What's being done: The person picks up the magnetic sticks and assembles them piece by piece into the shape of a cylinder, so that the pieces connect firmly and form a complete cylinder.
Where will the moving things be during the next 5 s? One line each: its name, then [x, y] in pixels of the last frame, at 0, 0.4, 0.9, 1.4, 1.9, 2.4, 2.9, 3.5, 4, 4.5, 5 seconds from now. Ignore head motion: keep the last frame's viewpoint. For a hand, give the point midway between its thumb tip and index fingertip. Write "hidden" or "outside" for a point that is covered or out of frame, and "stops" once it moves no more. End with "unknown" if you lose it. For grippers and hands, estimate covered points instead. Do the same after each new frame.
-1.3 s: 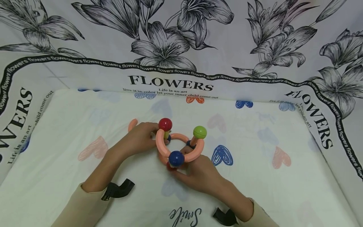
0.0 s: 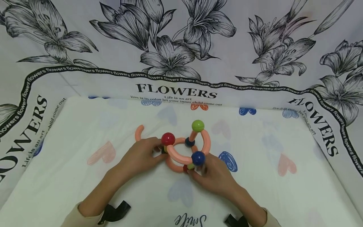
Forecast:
magnetic stick-and-ball cylinder assembly: [186, 149] [191, 145] [193, 143] stops
curved salmon-pink magnetic stick: [138, 133] [138, 133] [138, 133] [138, 133] [138, 133] [138, 133] [138, 133] [142, 132] [147, 129] [165, 122] [172, 124]
left hand: [163, 153] [169, 159] [171, 161] [170, 160] [170, 161] [160, 147] [133, 132] [137, 134] [144, 127] [164, 118] [171, 121]
right hand: [185, 170] [194, 163] [195, 158] [197, 155] stops

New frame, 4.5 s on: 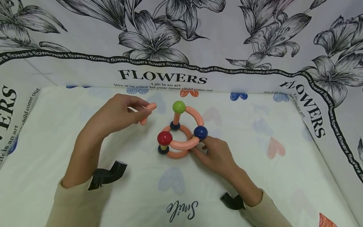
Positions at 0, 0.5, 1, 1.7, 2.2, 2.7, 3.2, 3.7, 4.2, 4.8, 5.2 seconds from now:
curved salmon-pink magnetic stick: [147, 113] [155, 115] [160, 115] [162, 116] [162, 118] stops
left hand: [149, 109] [158, 111] [161, 112] [161, 114] [160, 115] [159, 116] [158, 117] [159, 118] [162, 124] [165, 128] [165, 142]

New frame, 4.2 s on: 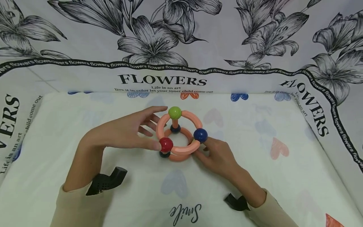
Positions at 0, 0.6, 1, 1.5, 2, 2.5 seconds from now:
left hand: [162, 127] [165, 131] [166, 145] [168, 147] [164, 154] [163, 153]

